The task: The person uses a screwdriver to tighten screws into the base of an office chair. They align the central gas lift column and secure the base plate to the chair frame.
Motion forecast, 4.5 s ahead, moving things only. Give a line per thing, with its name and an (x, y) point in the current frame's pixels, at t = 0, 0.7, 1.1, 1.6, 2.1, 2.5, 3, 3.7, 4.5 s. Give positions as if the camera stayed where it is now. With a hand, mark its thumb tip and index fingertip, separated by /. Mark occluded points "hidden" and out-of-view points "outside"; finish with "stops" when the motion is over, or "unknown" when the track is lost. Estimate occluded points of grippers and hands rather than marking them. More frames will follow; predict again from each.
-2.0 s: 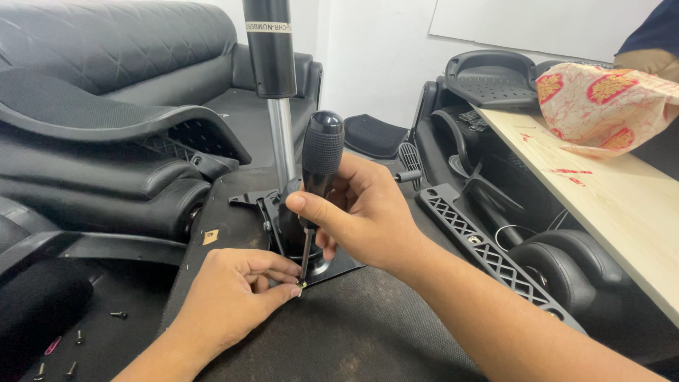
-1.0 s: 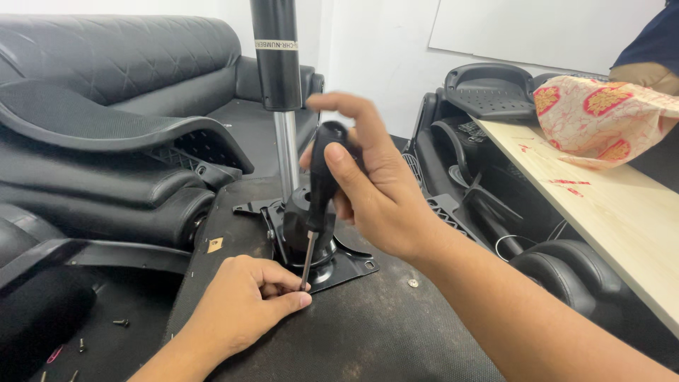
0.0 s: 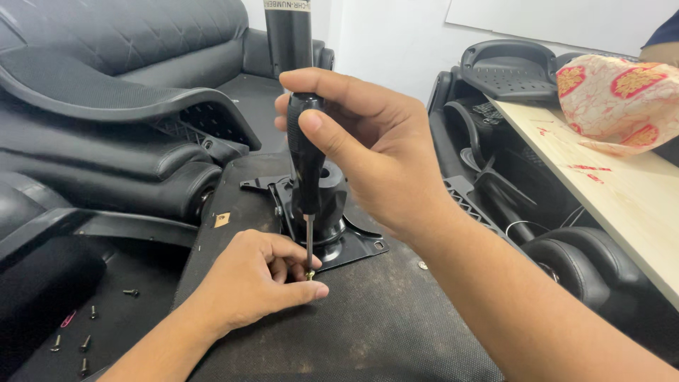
left hand: (319, 295)/(314, 269) (325, 288)/(314, 270) (315, 287)/(313, 271) (320, 283)/(314, 270) (333, 304)/(317, 277) (330, 290)/(316, 279) (331, 300)/(315, 283) (324, 281)/(314, 272) (322, 281)/(312, 268)
right hand: (301, 121)/(284, 80) (293, 135)/(284, 91) (311, 128)/(295, 81) (302, 132)/(288, 88) (311, 130)/(296, 98) (310, 139)/(292, 100) (299, 140)/(289, 93) (315, 133)/(301, 100) (290, 133)/(283, 88)

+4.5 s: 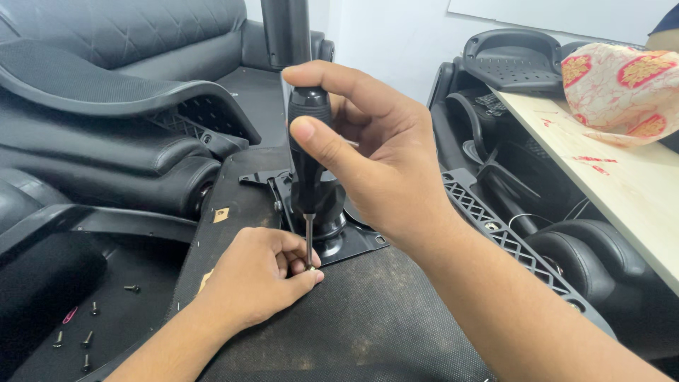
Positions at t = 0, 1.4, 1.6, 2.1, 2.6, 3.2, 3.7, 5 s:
left hand: (325, 277)/(315, 264) (319, 279)/(313, 266) (322, 278)/(312, 265) (324, 278)/(313, 265) (326, 277)/(315, 266) (325, 277)/(312, 266) (319, 280)/(308, 267) (323, 298)/(314, 271)
right hand: (294, 127)/(286, 82) (306, 143)/(296, 89) (290, 135)/(287, 79) (316, 128)/(298, 89) (325, 135)/(305, 105) (293, 141)/(290, 92) (307, 125)/(285, 85) (304, 138)/(303, 94)

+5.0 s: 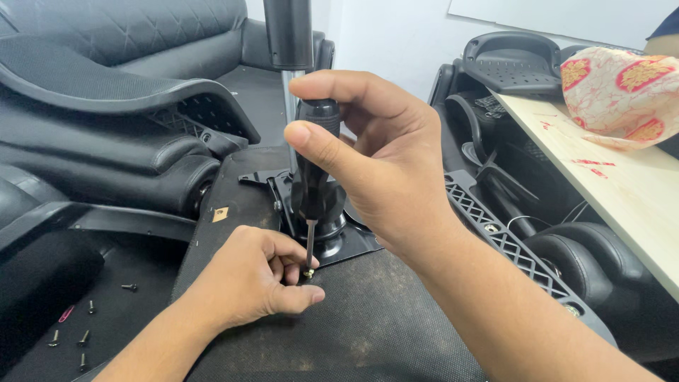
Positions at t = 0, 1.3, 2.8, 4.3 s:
left hand: (322, 298)/(313, 270) (319, 288)/(314, 267) (321, 276)/(316, 267) (322, 278)/(314, 269)
right hand: (303, 137)/(302, 93) (329, 124)/(317, 97) (277, 138)/(259, 91) (313, 130)/(301, 90)

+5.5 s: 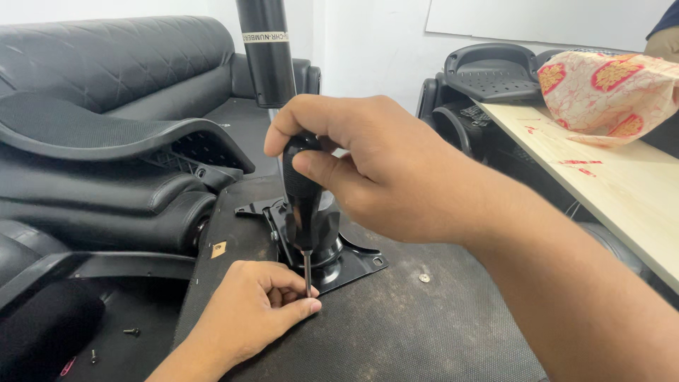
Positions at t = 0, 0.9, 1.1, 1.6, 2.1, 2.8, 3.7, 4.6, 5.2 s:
black-handled screwdriver: (304, 208) (311, 222) (318, 224) (306, 237) (315, 214) (308, 205) (291, 206) (286, 207) (307, 213)
right hand: (303, 162)/(284, 150) (307, 176)/(326, 182) (314, 177)/(324, 180) (252, 185)/(278, 188) (297, 99)/(323, 179) (266, 102)/(295, 162) (228, 108)/(267, 170) (236, 95)/(272, 163) (289, 74)/(293, 142)

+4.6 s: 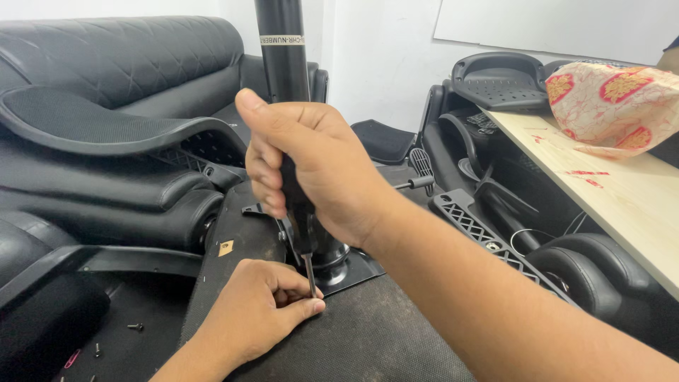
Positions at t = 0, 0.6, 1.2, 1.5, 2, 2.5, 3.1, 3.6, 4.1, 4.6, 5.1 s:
black-handled screwdriver: (299, 208) (318, 215) (324, 217) (311, 227) (315, 218) (302, 230) (318, 220) (322, 218) (327, 216) (321, 211) (309, 210)
right hand: (254, 95)/(287, 164) (305, 76)/(306, 144) (287, 77)/(341, 167) (289, 92)/(296, 166) (236, 118)/(305, 184) (257, 116)/(274, 179) (288, 99)/(336, 170) (314, 92)/(317, 153) (297, 109)/(356, 158) (273, 85)/(336, 156) (283, 77)/(296, 140)

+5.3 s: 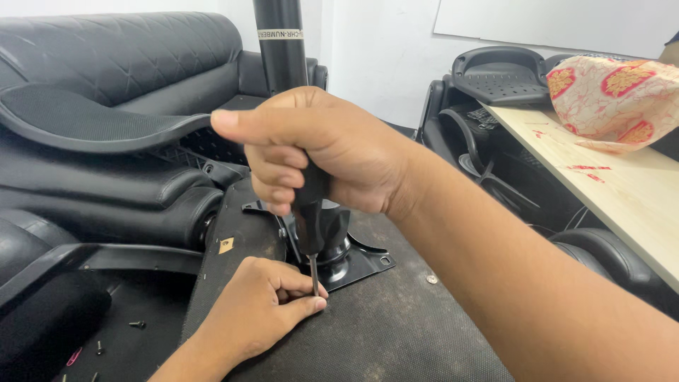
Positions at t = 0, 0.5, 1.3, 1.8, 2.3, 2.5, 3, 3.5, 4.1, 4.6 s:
black-handled screwdriver: (308, 205) (312, 214) (299, 209) (313, 212) (319, 228) (310, 227) (313, 208) (313, 214) (305, 230) (314, 229)
right hand: (229, 111)/(305, 160) (249, 96)/(325, 166) (223, 112)/(282, 180) (264, 101)/(323, 165) (316, 91)/(303, 152) (277, 117)/(281, 173) (238, 111)/(307, 178) (263, 108)/(310, 192) (272, 125)/(278, 192) (265, 125)/(334, 200)

